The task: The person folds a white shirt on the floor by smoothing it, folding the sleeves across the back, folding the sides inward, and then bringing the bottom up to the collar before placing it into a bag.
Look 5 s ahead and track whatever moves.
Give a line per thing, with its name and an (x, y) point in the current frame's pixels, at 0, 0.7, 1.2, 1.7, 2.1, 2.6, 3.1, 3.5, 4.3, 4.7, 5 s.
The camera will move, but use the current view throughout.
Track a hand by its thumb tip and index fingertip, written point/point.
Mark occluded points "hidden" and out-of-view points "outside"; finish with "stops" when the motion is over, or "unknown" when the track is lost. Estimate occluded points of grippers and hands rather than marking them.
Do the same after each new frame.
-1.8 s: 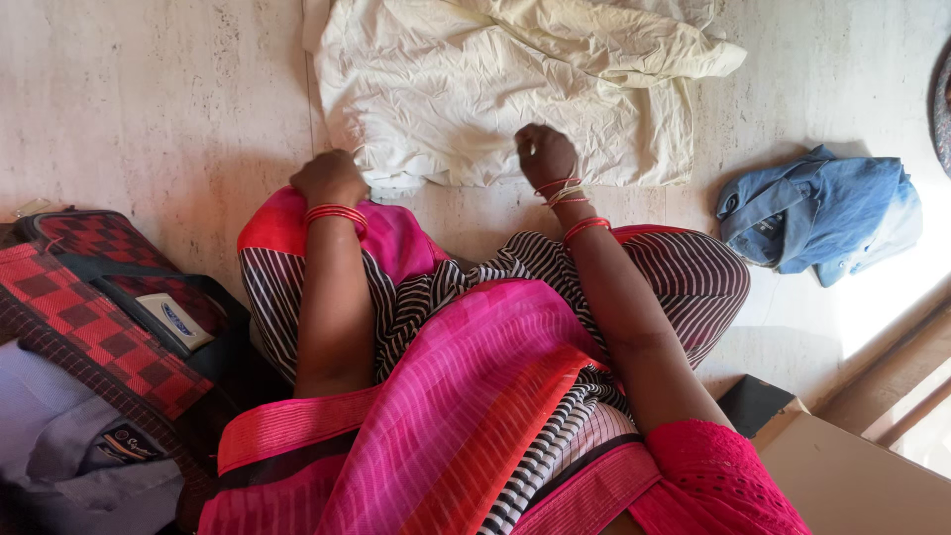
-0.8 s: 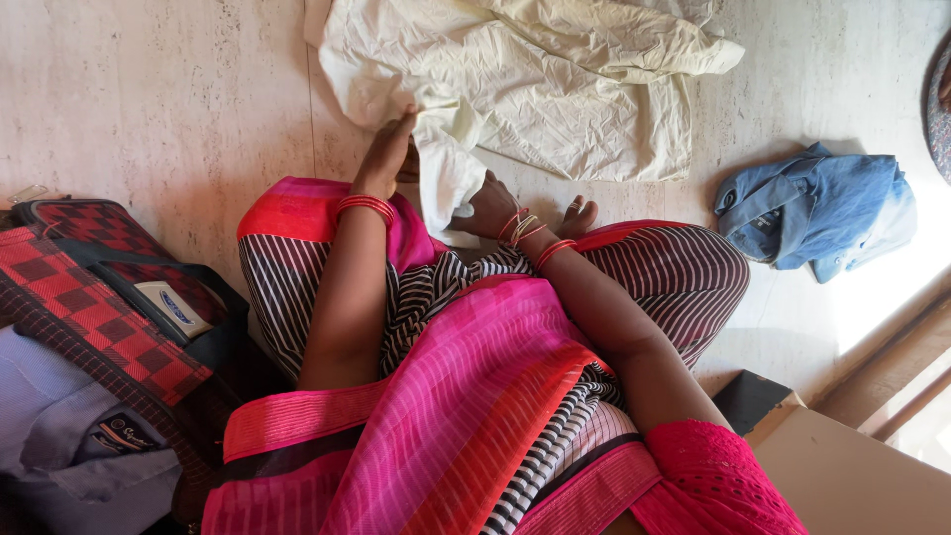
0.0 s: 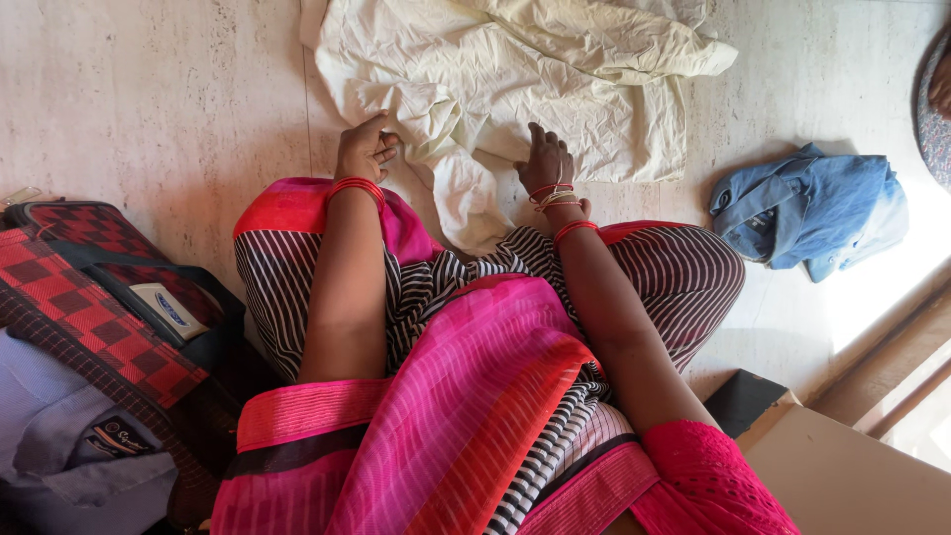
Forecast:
white shirt: (505, 83) (497, 91) (500, 75) (498, 72) (495, 79) (512, 82) (493, 71) (500, 74) (482, 70) (484, 65) (472, 69)
left hand: (386, 114)/(388, 126) (294, 131)/(303, 111) (331, 90)/(305, 64) (325, 99)/(269, 82) (276, 127)/(262, 130) (432, 125)/(422, 82) (436, 175)/(414, 119) (418, 111)/(383, 69) (413, 98)/(374, 63) (511, 180)/(511, 151) (509, 207)/(507, 168)
right hand: (518, 165)/(531, 128) (539, 173)/(529, 166) (554, 112)/(555, 108) (545, 156)/(557, 127) (559, 176)/(552, 163) (603, 111)/(619, 94) outside (622, 98)/(644, 88) (539, 112)/(577, 77) (524, 85)/(549, 53) (526, 56)/(546, 24)

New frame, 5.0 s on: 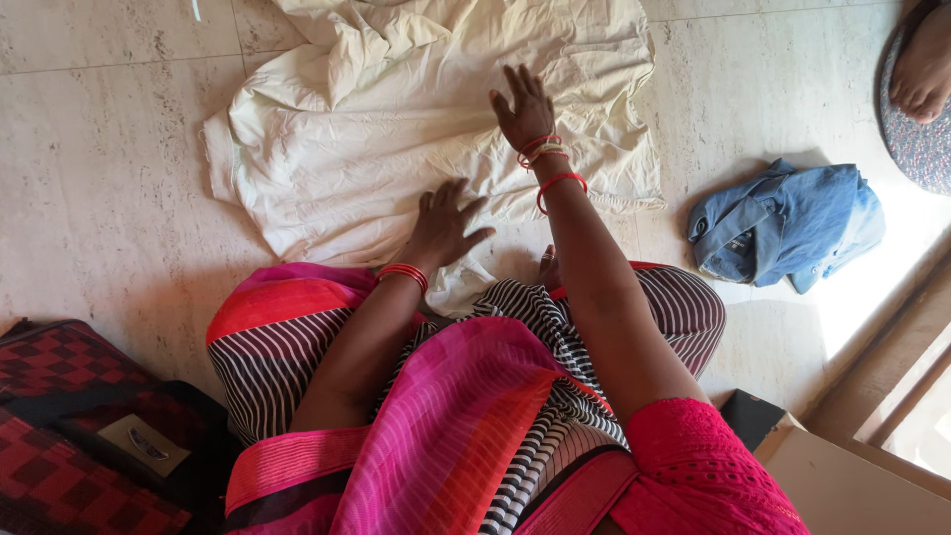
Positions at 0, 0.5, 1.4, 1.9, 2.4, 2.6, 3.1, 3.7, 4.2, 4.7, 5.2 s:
white shirt: (438, 119) (440, 110) (447, 117) (454, 122) (451, 125) (448, 114) (451, 105) (437, 104) (447, 93) (444, 96) (451, 118)
left hand: (491, 240)/(485, 204) (396, 173)/(338, 133) (364, 157)/(350, 170) (355, 208)/(345, 200) (336, 174)/(337, 173) (329, 159)/(317, 144) (414, 203)/(404, 159) (451, 178)/(450, 168) (471, 204)/(466, 160) (467, 201)/(461, 159) (447, 176)/(446, 163)
right hand: (487, 99)/(502, 69) (615, 128)/(655, 138) (571, 170)/(568, 159) (499, 187)/(494, 178) (508, 141)/(508, 133) (520, 149)/(524, 117) (567, 150)/(568, 132) (575, 164)/(565, 151) (611, 114)/(617, 65) (487, 154)/(527, 120) (496, 160)/(511, 137)

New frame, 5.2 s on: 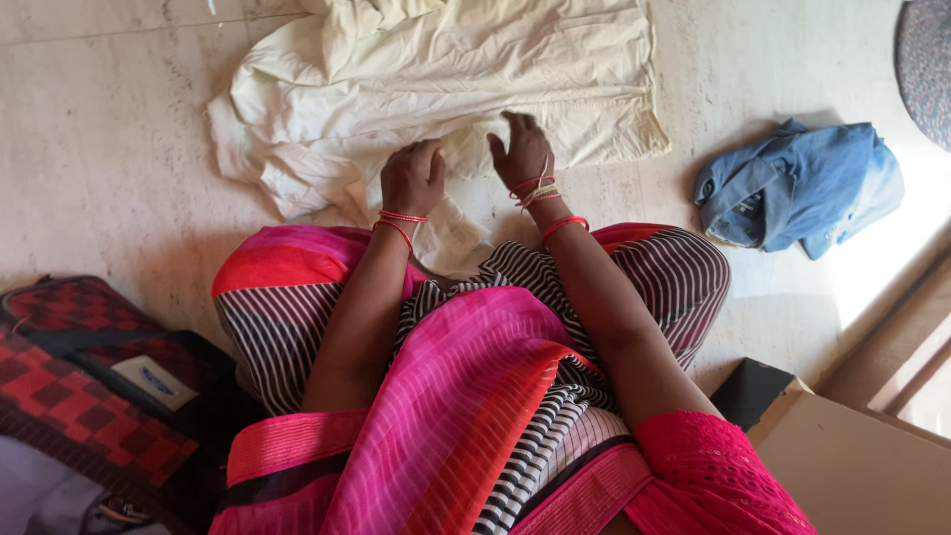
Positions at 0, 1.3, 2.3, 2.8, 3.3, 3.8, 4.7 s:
left hand: (439, 155)/(438, 141) (283, 118)/(288, 109) (329, 147)/(335, 150) (326, 164)/(316, 166) (326, 150)/(325, 141) (374, 178)/(355, 143) (279, 170)/(261, 161)
right hand: (491, 137)/(506, 113) (527, 115)/(528, 82) (543, 119)/(532, 105) (575, 106)/(561, 65) (543, 137)/(547, 107) (585, 143)/(612, 112) (502, 174)/(518, 139)

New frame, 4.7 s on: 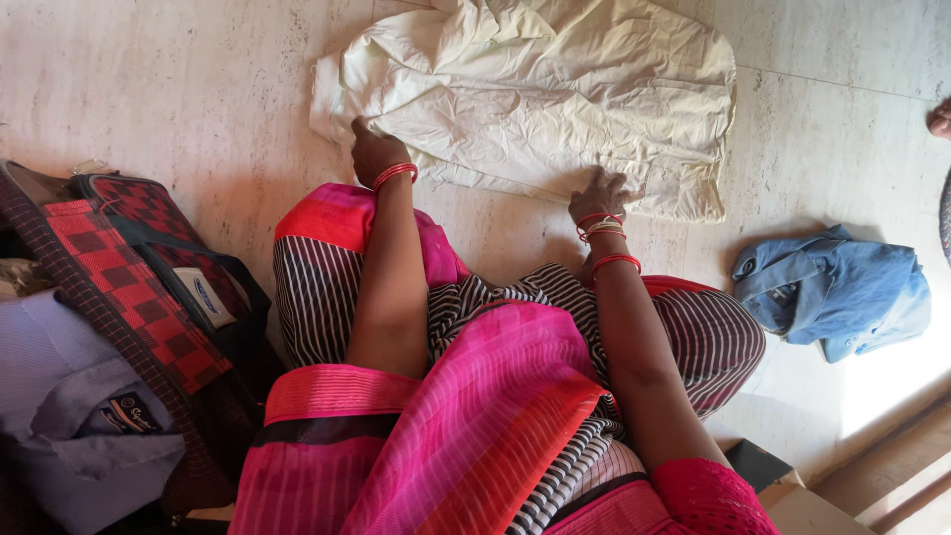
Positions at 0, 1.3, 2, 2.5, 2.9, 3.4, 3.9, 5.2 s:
white shirt: (532, 107) (544, 116) (543, 115) (551, 118) (552, 114) (560, 113) (569, 106) (558, 132)
left hand: (380, 135)/(366, 122) (499, 189)/(483, 151) (464, 167)/(423, 124) (485, 190)/(456, 142) (481, 197)/(453, 146) (493, 66)/(468, 46) (452, 15)/outside (448, 178)/(424, 152)
right hand: (575, 198)/(599, 169) (611, 191)/(648, 163) (545, 162)/(599, 146) (498, 186)/(531, 147) (546, 168)/(586, 147) (551, 167)/(589, 144) (552, 169)/(590, 146) (594, 175)/(574, 168)

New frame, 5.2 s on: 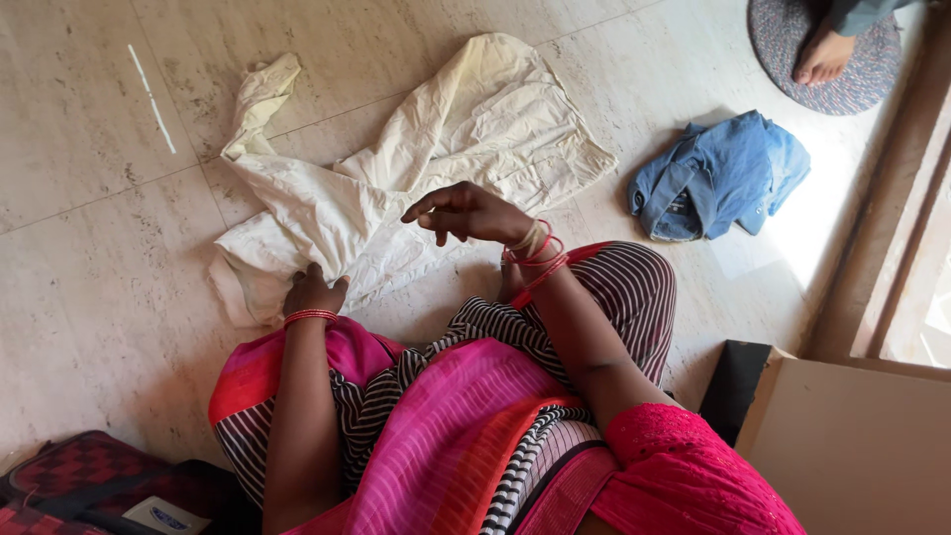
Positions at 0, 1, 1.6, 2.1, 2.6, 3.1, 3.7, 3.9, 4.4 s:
white shirt: (416, 186) (399, 209) (401, 182) (399, 195) stops
left hand: (346, 280)/(316, 270) (312, 291)/(305, 290) (252, 230)/(254, 222) (304, 261)/(300, 266) (299, 254)/(282, 266) (283, 243)/(282, 246) (307, 266)/(259, 245) (390, 258)/(367, 219) (401, 315)/(370, 232)
right hand: (426, 224)/(412, 225) (444, 108)/(474, 111) (531, 63)/(529, 70) (485, 92)/(484, 78) (479, 79)/(491, 82) (545, 86)/(547, 92) (549, 134)/(555, 121) (535, 108)/(531, 98) (506, 115)/(517, 112)

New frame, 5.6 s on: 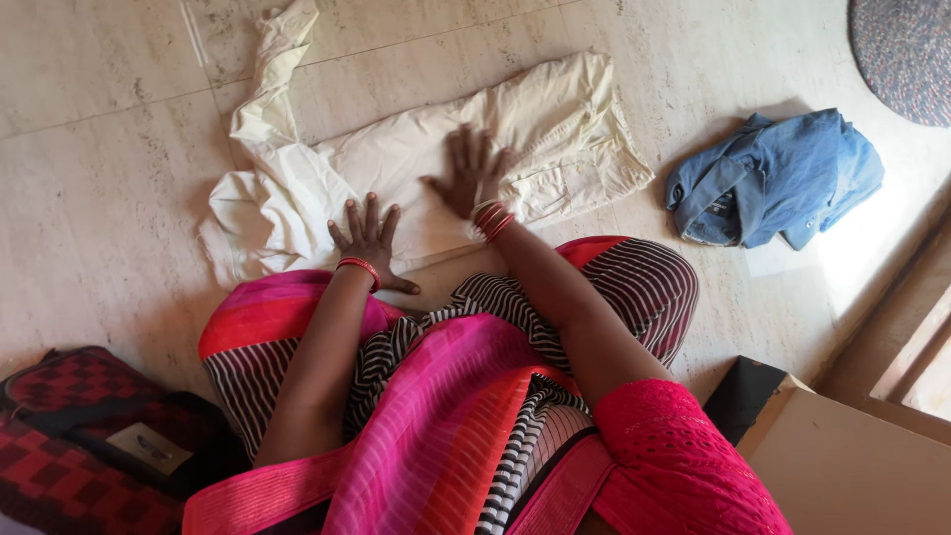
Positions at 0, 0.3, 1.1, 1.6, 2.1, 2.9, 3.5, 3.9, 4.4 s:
white shirt: (426, 175) (438, 187) (445, 188) (427, 194) (430, 194) (436, 182) (433, 181) (439, 174) (431, 172)
left hand: (416, 296)/(393, 204) (422, 295)/(408, 205) (364, 173)/(337, 156) (446, 240)/(440, 223) (399, 200)/(383, 181) (402, 207)/(404, 217) (393, 194)/(380, 176) (416, 219)/(434, 200) (420, 230)/(403, 177)
right hand: (423, 179)/(453, 132) (551, 137)/(602, 120) (444, 244)/(440, 231) (461, 195)/(460, 185) (464, 200)/(468, 183) (445, 206)/(444, 179) (418, 271)/(388, 254) (459, 172)/(447, 181) (564, 104)/(572, 72)

